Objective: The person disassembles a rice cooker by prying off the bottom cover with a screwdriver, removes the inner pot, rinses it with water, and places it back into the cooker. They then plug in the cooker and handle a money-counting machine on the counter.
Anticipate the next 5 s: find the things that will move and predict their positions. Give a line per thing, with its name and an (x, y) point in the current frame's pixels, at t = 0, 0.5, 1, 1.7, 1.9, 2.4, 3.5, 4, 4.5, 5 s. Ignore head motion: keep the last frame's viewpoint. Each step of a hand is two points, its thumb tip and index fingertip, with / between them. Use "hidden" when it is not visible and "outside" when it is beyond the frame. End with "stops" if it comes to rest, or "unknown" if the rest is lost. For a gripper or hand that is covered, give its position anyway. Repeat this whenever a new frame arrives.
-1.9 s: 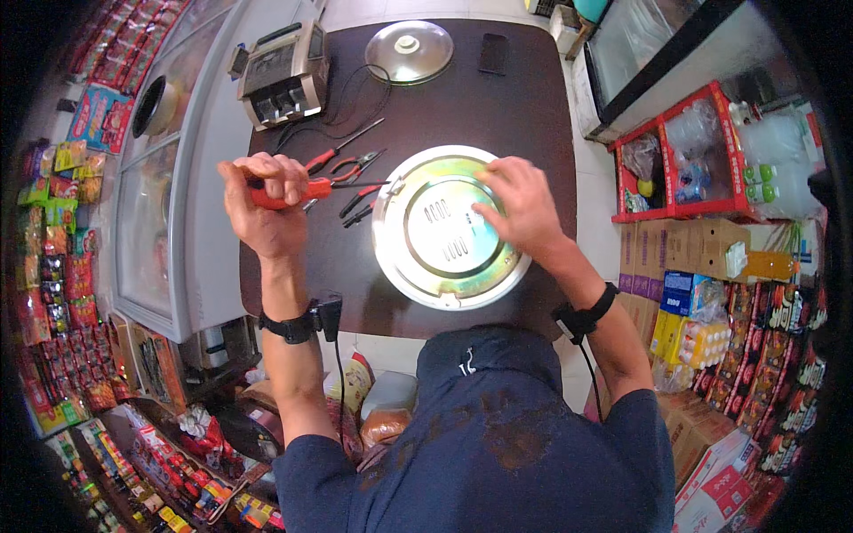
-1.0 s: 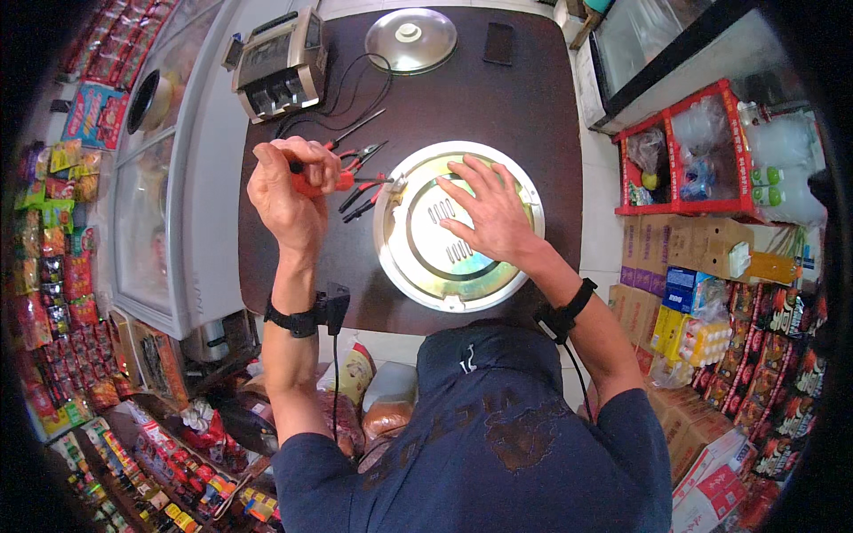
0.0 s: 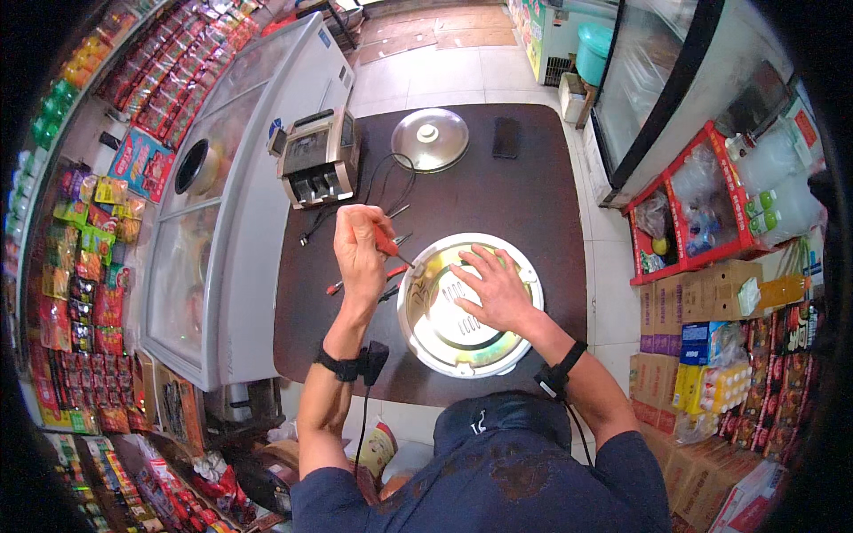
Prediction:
long orange-handled screwdriver: (384, 244) (383, 255) (372, 262) (368, 265) stops
left hand: (356, 210)/(380, 223) (376, 247)/(372, 250) (376, 261)/(369, 261) (375, 264)/(362, 267) (369, 274)/(375, 266) (370, 280)/(373, 265) (359, 283)/(358, 276) (366, 280)/(368, 270) (361, 283)/(365, 269) (364, 276)/(368, 269)
right hand: (464, 302)/(455, 266) (503, 279)/(512, 242) (506, 282)/(507, 254) stops

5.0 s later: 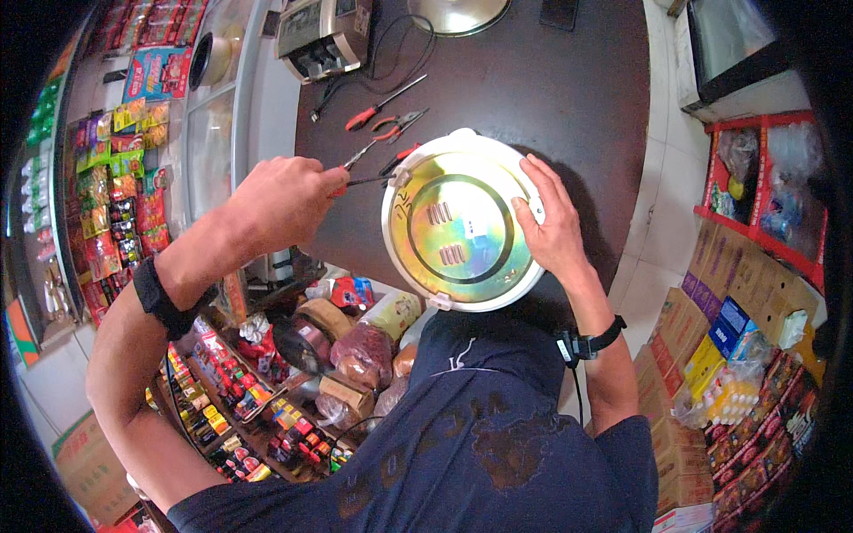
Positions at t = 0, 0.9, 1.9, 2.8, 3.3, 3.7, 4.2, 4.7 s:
long orange-handled screwdriver: (336, 187) (345, 182) (408, 144) (356, 181) (323, 209) (325, 202) (348, 167) (333, 179)
left hand: (325, 199)/(335, 184) (333, 190)/(330, 186) (412, 168)/(399, 155) (360, 199)/(355, 174) (316, 223)/(324, 201) (315, 215)/(325, 200) (341, 163)/(318, 164) (328, 196)/(333, 178)
right hand: (521, 199)/(526, 162) (521, 199)/(528, 161) (545, 202)/(555, 187) (549, 203)/(558, 186) (545, 204)/(557, 179) (541, 205)/(552, 183) stops

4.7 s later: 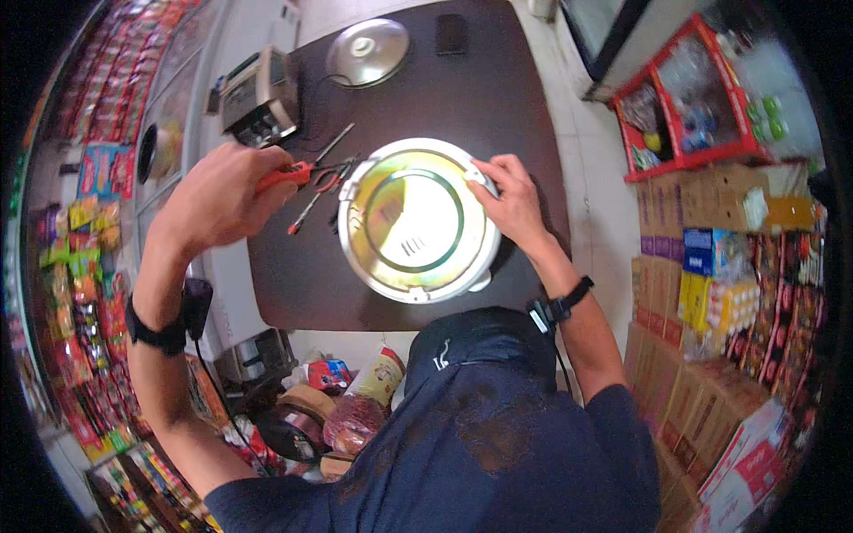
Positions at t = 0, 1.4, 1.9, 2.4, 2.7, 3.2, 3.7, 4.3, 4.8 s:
long orange-handled screwdriver: (296, 173) (452, 151) (467, 164) (477, 165) (467, 164) (482, 169) (370, 345) (398, 312) (383, 324)
left hand: (293, 187)/(295, 175) (444, 158)/(421, 145) (460, 162)/(433, 153) (443, 155)/(450, 145) (447, 158)/(433, 161) (459, 153)/(456, 150) (356, 374)/(361, 350) (377, 319)/(366, 328) (373, 338)/(367, 339)
right hand: (473, 184)/(475, 163) (464, 186)/(469, 164) (462, 188)/(466, 166) (464, 187)/(466, 169) (467, 187)/(466, 165) (469, 185)/(469, 169) (436, 295)/(422, 266) (431, 296)/(423, 280) (423, 301)/(412, 291)

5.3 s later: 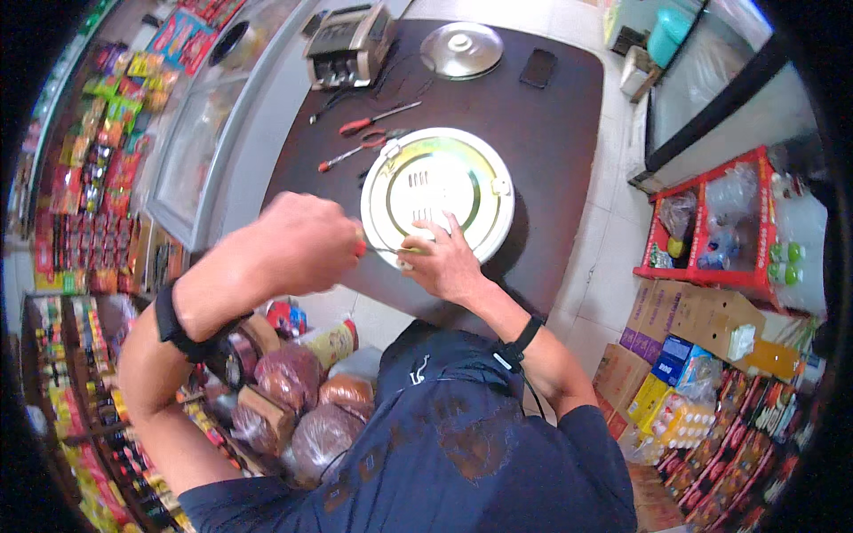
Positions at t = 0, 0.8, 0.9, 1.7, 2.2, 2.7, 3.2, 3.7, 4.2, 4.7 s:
white rice cooker body: (437, 201) (443, 203) (441, 193) (450, 199) (460, 205) (472, 209) (483, 216) (486, 224) (476, 212) (448, 206)
long orange-handled screwdriver: (361, 248) (356, 182) (348, 175) (365, 202) (374, 215) (399, 210) (411, 190) (418, 187) (410, 185) (381, 188)
left hand: (337, 257)/(334, 243) (375, 175)/(388, 180) (368, 171)/(384, 169) (381, 211)/(397, 186) (392, 215)/(400, 207) (410, 205)/(417, 210) (424, 194)/(426, 198) (431, 188)/(429, 200) (424, 188)/(423, 195) (397, 193)/(399, 196)
right hand: (410, 270)/(405, 258) (537, 197)/(512, 198) (539, 195)/(517, 188) (563, 208)/(552, 186) (545, 211)/(546, 195) (549, 203)/(555, 192) (561, 210)/(571, 200) (565, 217)/(576, 209) (544, 211)/(557, 201) (508, 196)/(525, 180)

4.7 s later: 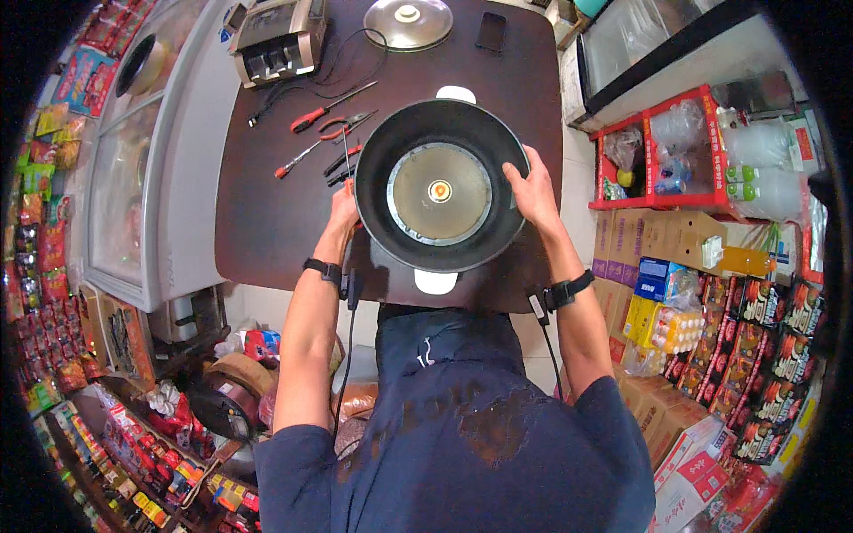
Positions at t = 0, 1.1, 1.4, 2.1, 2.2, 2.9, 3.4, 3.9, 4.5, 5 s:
long orange-handled screwdriver: (349, 181) (358, 193) (316, 197) (274, 276) (274, 267) (209, 218) (196, 211) (251, 264) (453, 321) (473, 269)
black inner pot: (143, 65) (143, 65) (143, 65) (143, 65) (143, 65) (141, 64) (137, 54) (244, 39) (448, 177) (442, 186)
left hand: (369, 183)/(370, 185) (379, 186)/(374, 200) (322, 181)/(328, 190) (288, 290)/(293, 272) (266, 269)/(275, 257) (139, 82)/(151, 85) (142, 80)/(146, 77) (197, 87)/(203, 84) (380, 153)/(374, 140) (381, 150)/(366, 132)
right hand: (505, 166)/(514, 146) (440, 239)/(442, 201) (394, 211)/(392, 176) (282, 258)/(281, 246) (286, 242)/(284, 246) (230, 196)/(234, 203) (216, 197)/(221, 200) (279, 252)/(272, 242) (512, 316)/(513, 281) (536, 232)/(514, 204)

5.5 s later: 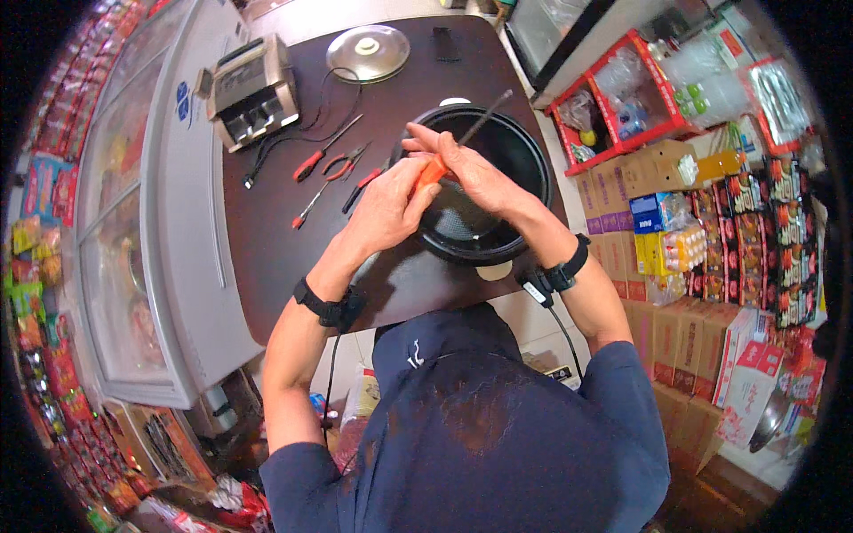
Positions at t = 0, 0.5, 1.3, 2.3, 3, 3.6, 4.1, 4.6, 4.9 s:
long orange-handled screwdriver: (435, 168) (365, 233) (360, 239) stops
black inner pot: (472, 185) (493, 184) (504, 186) (501, 187) (503, 192) (506, 192) (517, 190) (525, 192) (524, 193)
left hand: (426, 190)/(422, 162) (373, 242)/(366, 235) (415, 210)/(419, 219) (418, 211)/(418, 215) (417, 211)/(417, 216) (418, 214)/(417, 217) (421, 219)/(423, 211) (423, 214)/(421, 216) (421, 216)/(418, 219)
right hand: (448, 145)/(420, 134) (476, 224)/(457, 171) (468, 214)/(467, 175) (473, 218)/(467, 180) (478, 232)/(465, 189) (483, 232)/(474, 193) (491, 231)/(479, 195) (499, 229)/(480, 209) (497, 236)/(480, 200)

